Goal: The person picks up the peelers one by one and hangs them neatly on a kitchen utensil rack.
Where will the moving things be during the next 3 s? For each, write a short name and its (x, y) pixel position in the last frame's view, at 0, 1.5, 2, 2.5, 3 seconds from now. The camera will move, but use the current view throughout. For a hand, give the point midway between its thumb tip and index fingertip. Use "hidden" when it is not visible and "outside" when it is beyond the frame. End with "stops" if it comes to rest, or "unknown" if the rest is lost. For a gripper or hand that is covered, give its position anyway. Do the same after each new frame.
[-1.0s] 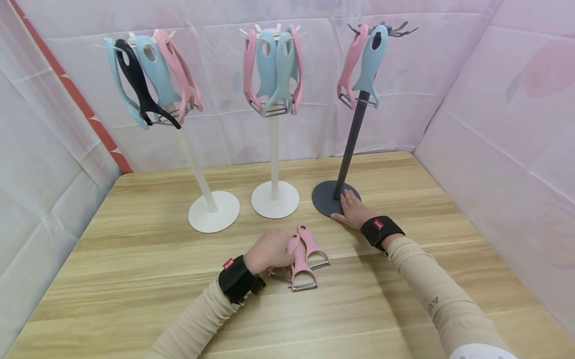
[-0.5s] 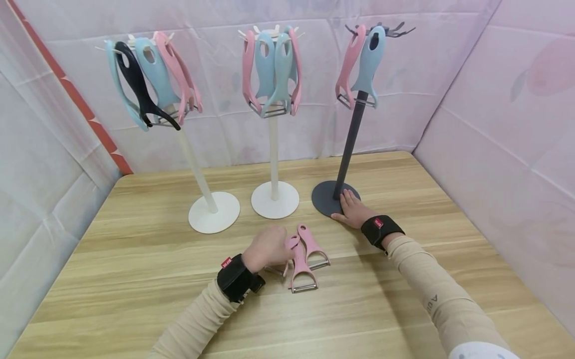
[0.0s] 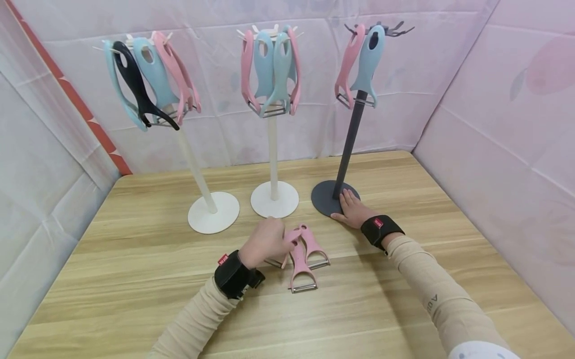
pink peeler: (287, 246) (323, 123) (334, 83) (333, 63) (338, 53)
left hand: (293, 247) (330, 128) (343, 88) (339, 65) (345, 55)

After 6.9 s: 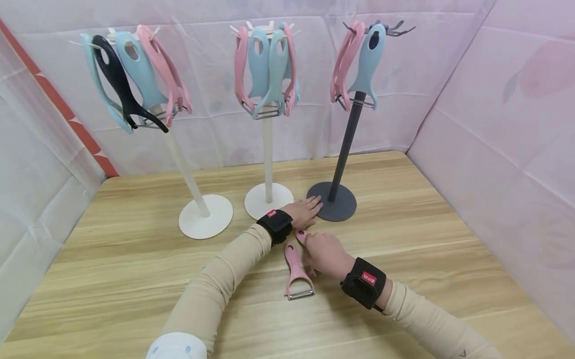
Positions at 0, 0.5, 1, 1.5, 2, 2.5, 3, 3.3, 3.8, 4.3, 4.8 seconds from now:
pink peeler: (306, 250) (325, 250) (352, 192) (388, 119) (403, 59) (391, 69) stops
pink peeler: (296, 272) (296, 272) (296, 272) (296, 272) (296, 272) (296, 272) (296, 272) (296, 274) (298, 277) (317, 278) (325, 264)
right hand: (318, 256) (332, 257) (362, 196) (398, 116) (410, 60) (399, 73) (323, 231) (309, 271) (303, 272) (325, 282) (335, 270)

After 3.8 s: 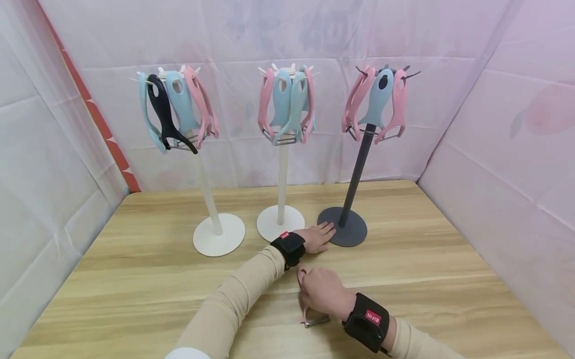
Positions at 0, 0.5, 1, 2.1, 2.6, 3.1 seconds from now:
pink peeler: (306, 297) (326, 299) (334, 284) (417, 132) (422, 98) (406, 105)
right hand: (312, 291) (334, 302) (344, 290) (432, 130) (439, 87) (425, 109)

